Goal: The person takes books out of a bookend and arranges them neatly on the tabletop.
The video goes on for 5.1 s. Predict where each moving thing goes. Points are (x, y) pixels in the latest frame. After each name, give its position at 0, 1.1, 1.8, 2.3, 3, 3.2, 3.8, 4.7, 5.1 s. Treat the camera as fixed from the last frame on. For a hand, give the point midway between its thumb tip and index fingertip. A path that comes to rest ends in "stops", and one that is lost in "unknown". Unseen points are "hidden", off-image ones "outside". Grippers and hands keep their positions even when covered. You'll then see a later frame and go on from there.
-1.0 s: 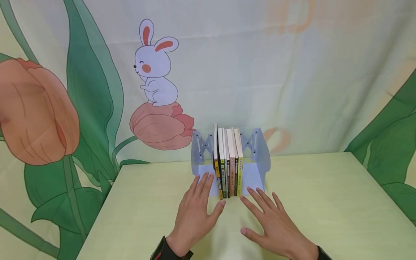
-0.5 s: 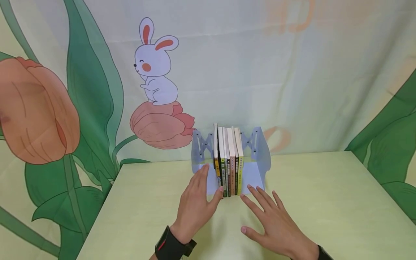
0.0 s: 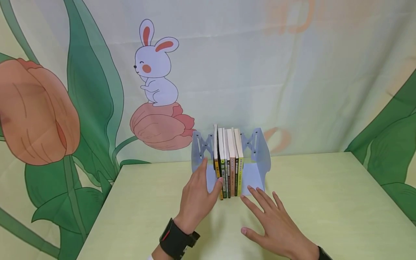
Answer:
left hand: (209, 164) (209, 157) (213, 155) (211, 156) (208, 154) (208, 154) (208, 155) (207, 152) (207, 151)

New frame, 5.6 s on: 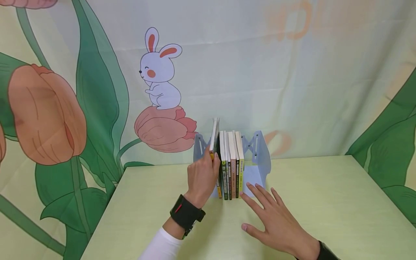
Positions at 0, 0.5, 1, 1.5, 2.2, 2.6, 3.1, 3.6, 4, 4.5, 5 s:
blue geography book with Big Ben cover: (215, 155) (214, 153) (214, 151) (213, 148) (211, 146) (210, 145) (205, 144) (204, 144) (202, 146) (199, 148) (195, 154)
left hand: (209, 150) (208, 147) (207, 146) (206, 144) (204, 143) (201, 142) (195, 148) (191, 147) (187, 149) (182, 152) (177, 159)

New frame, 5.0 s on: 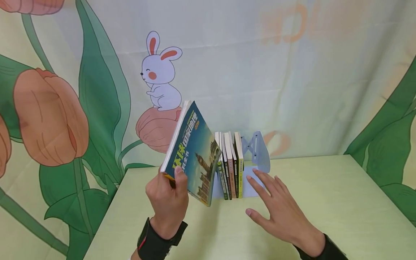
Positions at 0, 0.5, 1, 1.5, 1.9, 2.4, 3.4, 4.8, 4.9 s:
blue geography book with Big Ben cover: (195, 154) (197, 161) (202, 169) (208, 178) (215, 188) (220, 194) (229, 202) (237, 204) (237, 203)
left hand: (177, 159) (175, 162) (178, 163) (183, 164) (185, 165) (189, 167) (193, 167) (199, 167) (200, 167)
right hand: (239, 187) (241, 184) (243, 183) (244, 182) (245, 181) (246, 180) (247, 178) (255, 177) (256, 177)

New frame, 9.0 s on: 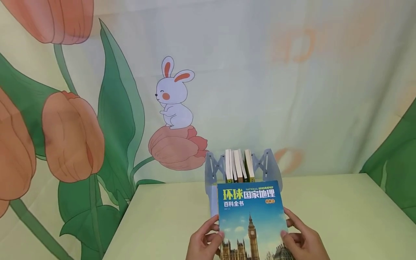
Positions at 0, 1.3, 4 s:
blue geography book with Big Ben cover: (252, 227) (252, 236) (251, 254)
left hand: (216, 212) (218, 224) (219, 249)
right hand: (268, 208) (268, 218) unknown

